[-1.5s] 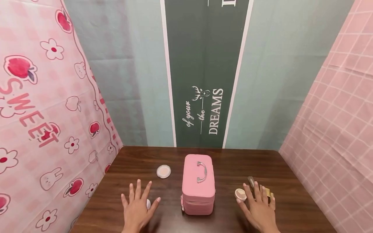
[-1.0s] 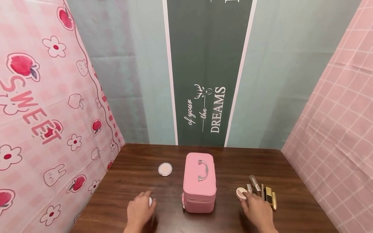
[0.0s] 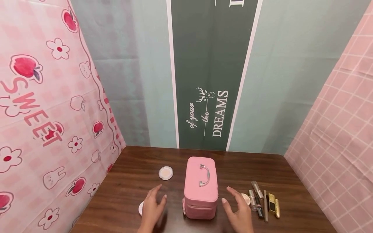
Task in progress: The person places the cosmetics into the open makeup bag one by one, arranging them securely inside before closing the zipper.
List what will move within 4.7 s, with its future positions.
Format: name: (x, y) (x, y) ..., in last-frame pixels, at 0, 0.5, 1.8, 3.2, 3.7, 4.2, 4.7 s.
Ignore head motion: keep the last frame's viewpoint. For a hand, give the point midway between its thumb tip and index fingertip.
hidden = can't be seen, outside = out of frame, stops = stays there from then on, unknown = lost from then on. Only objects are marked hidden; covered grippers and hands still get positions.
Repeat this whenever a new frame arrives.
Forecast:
left hand: (165, 192) (166, 189) (166, 181) (167, 176) (169, 179) stops
right hand: (230, 196) (215, 193) (196, 194) (199, 193) (203, 191) (208, 190) (214, 189)

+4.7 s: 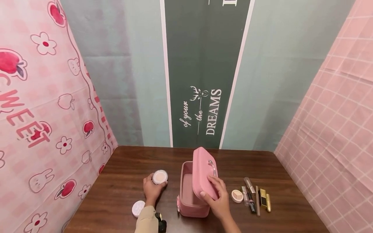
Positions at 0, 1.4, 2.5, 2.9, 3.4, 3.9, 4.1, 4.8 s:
pink makeup case: (198, 184) (205, 186) stops
round peach powder compact: (160, 177) (160, 176) (160, 176) (164, 175) (170, 174) (178, 172) (180, 171) (188, 170)
left hand: (162, 181) (162, 181) (163, 180) (167, 179) (174, 177) (181, 174) (184, 174) (192, 174)
right hand: (209, 187) (240, 186) (240, 191) (242, 191) (242, 191) (244, 193) stops

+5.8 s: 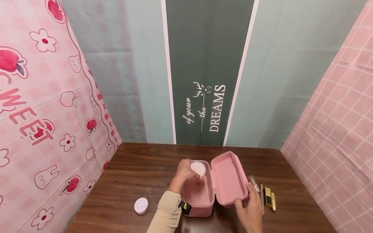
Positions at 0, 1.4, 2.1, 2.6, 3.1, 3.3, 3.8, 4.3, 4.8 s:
round peach powder compact: (198, 168) (202, 172) (199, 180) stops
left hand: (200, 173) (205, 176) (204, 171) (198, 178) (195, 183) (193, 186) (185, 196) (176, 203) (163, 203)

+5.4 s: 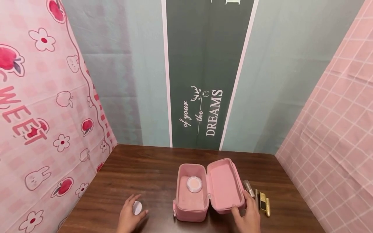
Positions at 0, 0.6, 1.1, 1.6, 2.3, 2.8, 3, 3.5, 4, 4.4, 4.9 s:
small round white jar: (137, 208) (136, 207) (135, 206) (138, 204) (146, 196) (154, 192) (158, 192) (167, 189) (169, 187) (174, 185) (183, 180)
left hand: (147, 206) (139, 211) (140, 209) (143, 206) (151, 199) (159, 194) (163, 193) (172, 190) (175, 189) (180, 186) (188, 181)

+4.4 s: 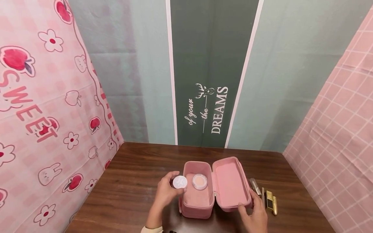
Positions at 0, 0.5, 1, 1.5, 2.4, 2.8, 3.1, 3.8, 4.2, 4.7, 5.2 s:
small round white jar: (180, 183) (189, 177) (191, 176) (194, 174) (199, 176) (203, 180) (204, 183) (202, 195) stops
left hand: (186, 184) (193, 178) (197, 177) (198, 175) (206, 177) (209, 180) (210, 184) (209, 184) (210, 180) (195, 166) (189, 166)

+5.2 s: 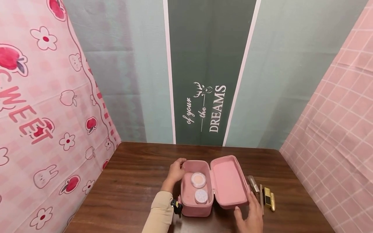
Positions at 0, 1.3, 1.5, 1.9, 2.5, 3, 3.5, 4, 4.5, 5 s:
pink makeup case: (209, 186) (203, 185) (203, 184) (203, 184) (203, 184) (199, 183) (197, 183) stops
left hand: (188, 165) (178, 185) (178, 185) (178, 177) (177, 177) (178, 192) (180, 201) (177, 187) (178, 186) (180, 194)
right hand: (248, 204) (241, 170) (241, 175) (229, 196) (223, 199) (228, 189) (228, 185) (226, 197) (226, 195) (228, 185)

